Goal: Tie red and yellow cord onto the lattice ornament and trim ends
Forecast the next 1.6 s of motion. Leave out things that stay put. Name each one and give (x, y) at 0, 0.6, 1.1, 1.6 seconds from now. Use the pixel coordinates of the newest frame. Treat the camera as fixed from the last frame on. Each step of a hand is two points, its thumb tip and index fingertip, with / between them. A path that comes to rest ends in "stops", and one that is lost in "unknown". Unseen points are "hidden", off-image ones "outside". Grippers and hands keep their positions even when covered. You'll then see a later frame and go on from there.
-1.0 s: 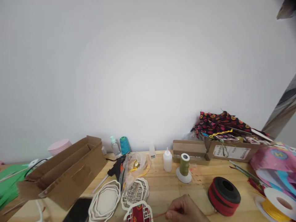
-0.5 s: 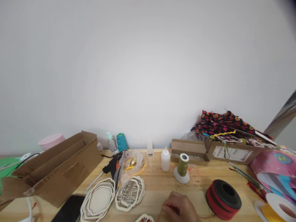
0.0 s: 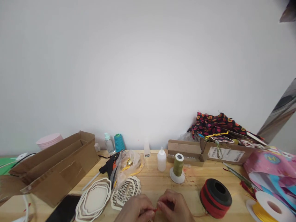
green tassel with red loop: (152, 211) (152, 195) (152, 203) (151, 200)
left hand: (154, 208)/(155, 217) (150, 199)/(154, 197) (151, 204)/(151, 207) (151, 201)/(150, 206)
right hand: (160, 201)/(158, 206) (158, 202)/(157, 205) (160, 201)/(165, 214) (161, 199)/(159, 205)

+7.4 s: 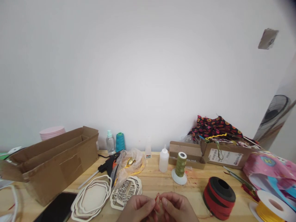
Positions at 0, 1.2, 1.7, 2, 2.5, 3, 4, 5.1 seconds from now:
short red cord: (158, 202) (165, 195) (163, 196) (161, 196) (158, 197) (158, 199) (160, 201) (166, 203)
green tassel with red loop: (155, 199) (152, 194) (150, 189) (154, 193) (151, 191) (154, 195) (156, 198) (158, 207)
left hand: (155, 197)/(159, 209) (154, 194)/(156, 201) (150, 190)/(154, 196) (153, 192)/(156, 203) (153, 190)/(155, 193) (156, 194)/(157, 202) (158, 199)/(160, 201) (159, 203)/(160, 218)
right hand: (162, 200)/(159, 199) (156, 207)/(155, 213) unknown

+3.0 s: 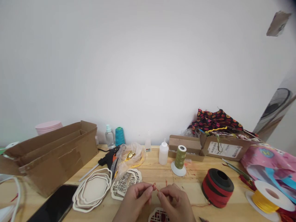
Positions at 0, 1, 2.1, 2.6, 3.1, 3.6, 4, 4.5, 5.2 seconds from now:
short red cord: (158, 190) (159, 191) (166, 194) (153, 196) (151, 195) (156, 187) (154, 193) (159, 194) hidden
green tassel with red loop: (153, 186) (155, 189) (158, 197) (138, 194) (139, 185) (143, 189) (143, 192) (143, 193) (140, 190)
left hand: (156, 185)/(156, 193) (158, 190)/(159, 191) (159, 194)/(160, 207) (147, 178)/(146, 182) (149, 185)/(148, 180) (157, 193)/(148, 189) (160, 194)/(149, 195) (162, 196)/(149, 194) (155, 189)/(149, 183)
right hand: (159, 191)/(157, 199) (162, 191)/(159, 203) (171, 177)/(169, 186) (163, 198)/(161, 204) (155, 197)/(152, 197) (157, 185)/(156, 190) (154, 190)/(154, 194) (160, 191)/(161, 196) (154, 190)/(151, 194)

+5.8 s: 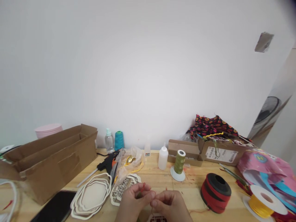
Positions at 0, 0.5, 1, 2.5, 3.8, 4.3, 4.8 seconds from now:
short red cord: hidden (159, 205) (157, 194) (162, 199) (159, 200) (163, 199) (165, 192)
green tassel with red loop: (139, 194) (149, 186) (154, 191) hidden hidden hidden hidden
left hand: (155, 190)/(149, 189) (152, 186)/(153, 184) (160, 193)/(162, 193) (150, 208)/(156, 206) (161, 191)/(158, 197) (165, 193)/(163, 200) (169, 193)/(166, 203)
right hand: (151, 200)/(150, 204) (160, 195)/(158, 202) (159, 193)/(160, 202) (166, 183)/(164, 189) (169, 191)/(166, 195) (165, 190)/(163, 193) (166, 185)/(163, 186)

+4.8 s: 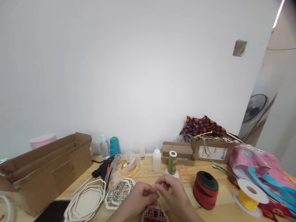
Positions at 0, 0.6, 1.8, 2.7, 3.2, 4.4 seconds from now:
short red cord: (156, 194) (152, 204) hidden (151, 212) (151, 213) (152, 202)
left hand: (160, 195)/(158, 204) (155, 196)/(150, 198) outside (146, 216)/(151, 217) (147, 217)/(151, 217) (146, 191)/(146, 179)
right hand: (158, 187)/(156, 189) (154, 207)/(154, 207) outside (158, 208)/(152, 209) (156, 208)/(152, 210) (222, 182)/(218, 179)

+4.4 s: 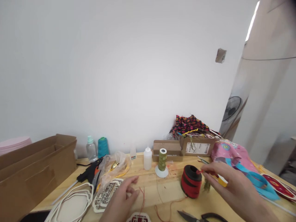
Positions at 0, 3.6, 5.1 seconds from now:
short red cord: (142, 199) (144, 195) (130, 208)
green tassel with red loop: (206, 183) (216, 213) (216, 213)
left hand: (136, 189)/(137, 178) (144, 211)/(149, 218) (129, 191)/(133, 194)
right hand: (204, 173)/(201, 171) (138, 197)/(142, 205) unknown

